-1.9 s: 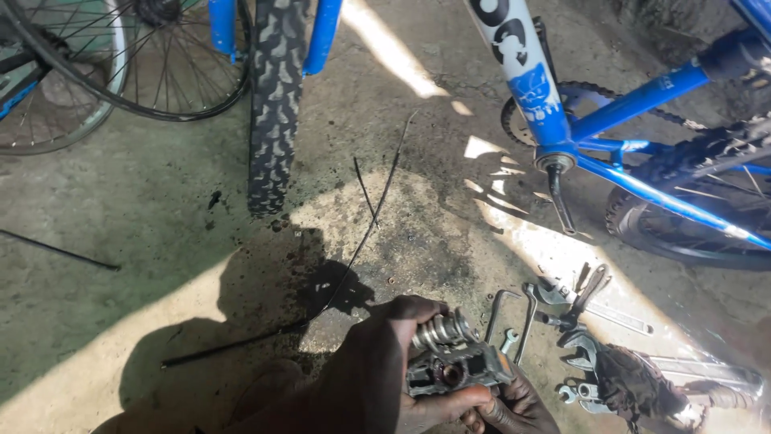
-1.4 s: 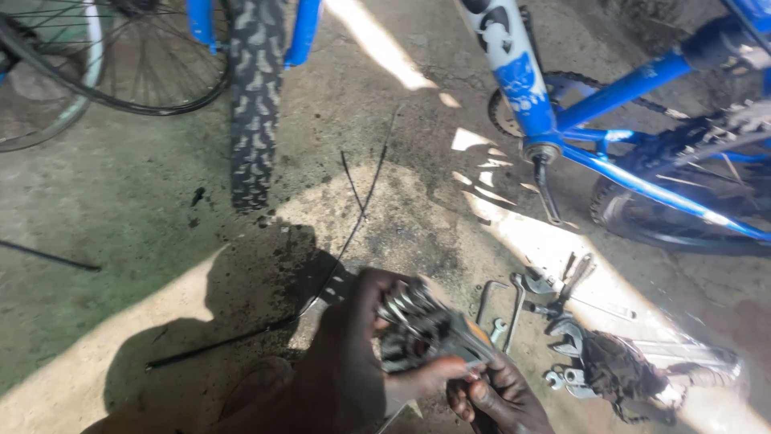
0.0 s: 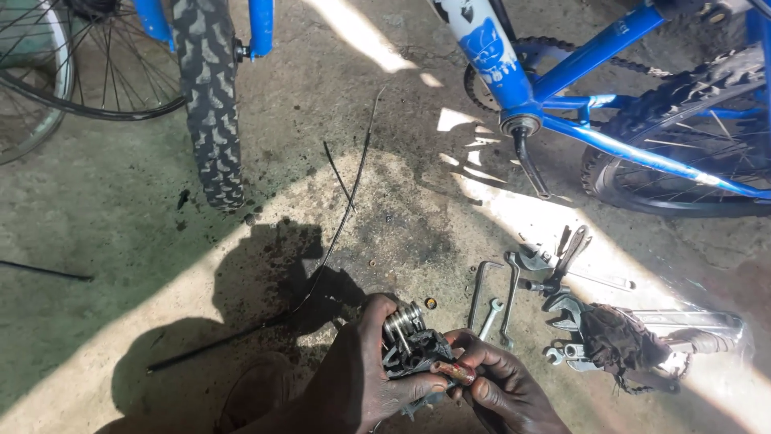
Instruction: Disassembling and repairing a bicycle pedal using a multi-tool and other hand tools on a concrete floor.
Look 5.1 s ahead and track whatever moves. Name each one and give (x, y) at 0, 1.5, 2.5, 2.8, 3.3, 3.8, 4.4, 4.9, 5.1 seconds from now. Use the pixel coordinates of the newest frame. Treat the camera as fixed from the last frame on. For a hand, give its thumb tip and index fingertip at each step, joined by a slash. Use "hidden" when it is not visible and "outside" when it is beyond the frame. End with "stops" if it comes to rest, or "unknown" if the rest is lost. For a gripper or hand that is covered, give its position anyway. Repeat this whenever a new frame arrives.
black bicycle pedal body: (418, 358) (423, 373) (417, 384) (416, 385) (415, 384) (435, 365) (441, 357) (459, 378) (461, 387)
folding metal multi-tool: (404, 323) (416, 331) (404, 332) (402, 333) (398, 332) (343, 293) (361, 357) (360, 345) (360, 335)
greasy metal pedal spindle: (454, 373) (473, 374) (473, 373) (471, 372) (472, 369) (491, 351) (499, 347) (532, 375) (543, 384)
left hand: (438, 384)/(408, 324) (410, 353)/(418, 313) (408, 334)/(430, 337) (403, 339)/(431, 331) (398, 340)/(427, 329) (331, 277)/(352, 278) (360, 336)/(354, 325) (448, 428)/(434, 345) (449, 426)/(439, 364)
right hand: (472, 382)/(459, 368) (483, 376)/(463, 377) (482, 377)/(464, 390) (482, 375)/(461, 388) (484, 373)/(463, 382) (502, 364)/(489, 362) (508, 362)/(498, 358) (524, 381)/(506, 377) (502, 396)/(508, 400)

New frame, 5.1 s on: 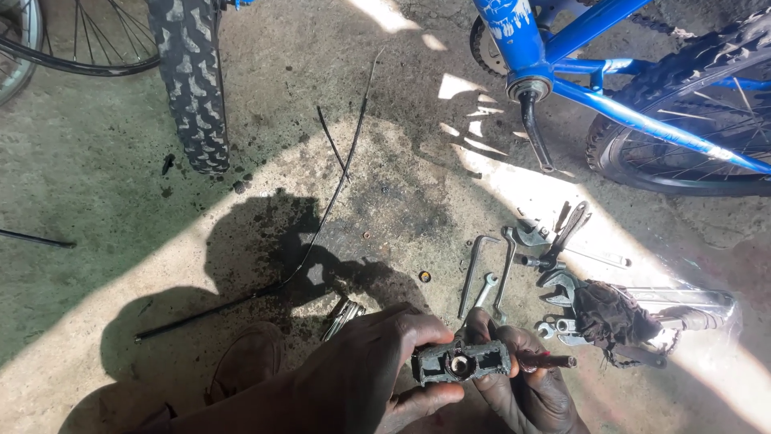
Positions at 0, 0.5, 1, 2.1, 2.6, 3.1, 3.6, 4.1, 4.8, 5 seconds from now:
black bicycle pedal body: (461, 363) (468, 374) (463, 358) (453, 352) (447, 343) (413, 303) (395, 304) (392, 300) (370, 309) (369, 308)
greasy metal pedal spindle: (546, 362) (549, 362) (543, 349) (534, 350) (522, 338) (490, 310) (478, 292) (483, 287) (574, 288) (577, 289)
left hand: (449, 403)/(440, 340) (457, 405)/(437, 368) (443, 390)/(451, 379) (450, 372)/(435, 338) (440, 366)/(437, 344) (393, 313)/(394, 273) (378, 297)/(397, 286) (370, 295)/(392, 283) (348, 307)/(364, 294) (346, 306)/(361, 291)
right hand: (502, 372)/(508, 376) (535, 367)/(510, 370) (537, 357)/(514, 365) (531, 356)/(506, 358) (524, 344)/(500, 359) (497, 321)/(472, 307) (486, 312)/(466, 312) (486, 314)/(493, 307) (567, 304)/(572, 301) (568, 305)/(574, 306)

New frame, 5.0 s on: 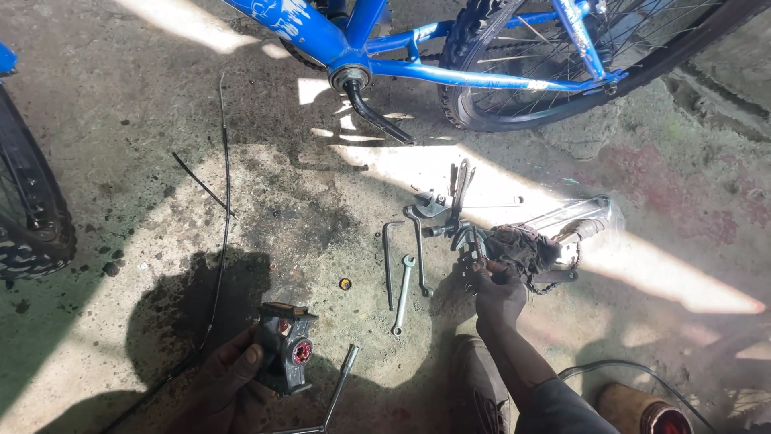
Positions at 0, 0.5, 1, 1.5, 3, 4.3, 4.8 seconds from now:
black bicycle pedal body: (286, 347) (288, 351) (291, 352) (291, 342) (314, 344) (285, 358) (293, 356)
greasy metal pedal spindle: (479, 250) (482, 245) (480, 245) (474, 240) (476, 241) (448, 245) (416, 261)
left hand: (256, 356)/(273, 332) (259, 361)/(276, 332) (262, 360)/(279, 331) (264, 348)/(288, 322) (283, 346)/(311, 323) (265, 357)/(286, 351) (267, 357)/(290, 327)
right hand: (476, 267)/(482, 265) (484, 260)/(490, 260) (478, 260)/(493, 262) (476, 260)/(493, 260) (476, 255)/(481, 269) (448, 265)/(457, 274) (404, 322)/(407, 302)

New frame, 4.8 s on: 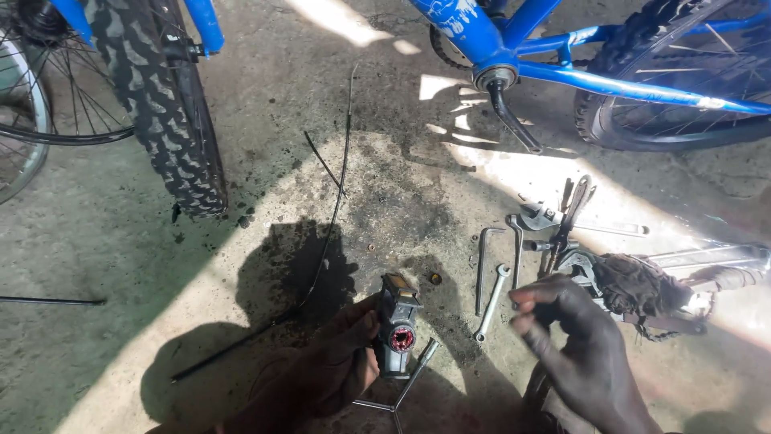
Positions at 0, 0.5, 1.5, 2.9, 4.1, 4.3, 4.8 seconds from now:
black bicycle pedal body: (399, 328) (379, 326) (383, 331) (410, 348) (395, 89) hidden hidden
left hand: (377, 323)/(399, 301) (353, 328)/(379, 284) (358, 339)/(374, 292) (395, 355)/(395, 300) outside/(106, 127) unknown
right hand: (513, 323)/(517, 305) (425, 430)/(425, 372) (415, 433)/(418, 375) (461, 412)/(475, 378) (504, 246)/(594, 151) unknown

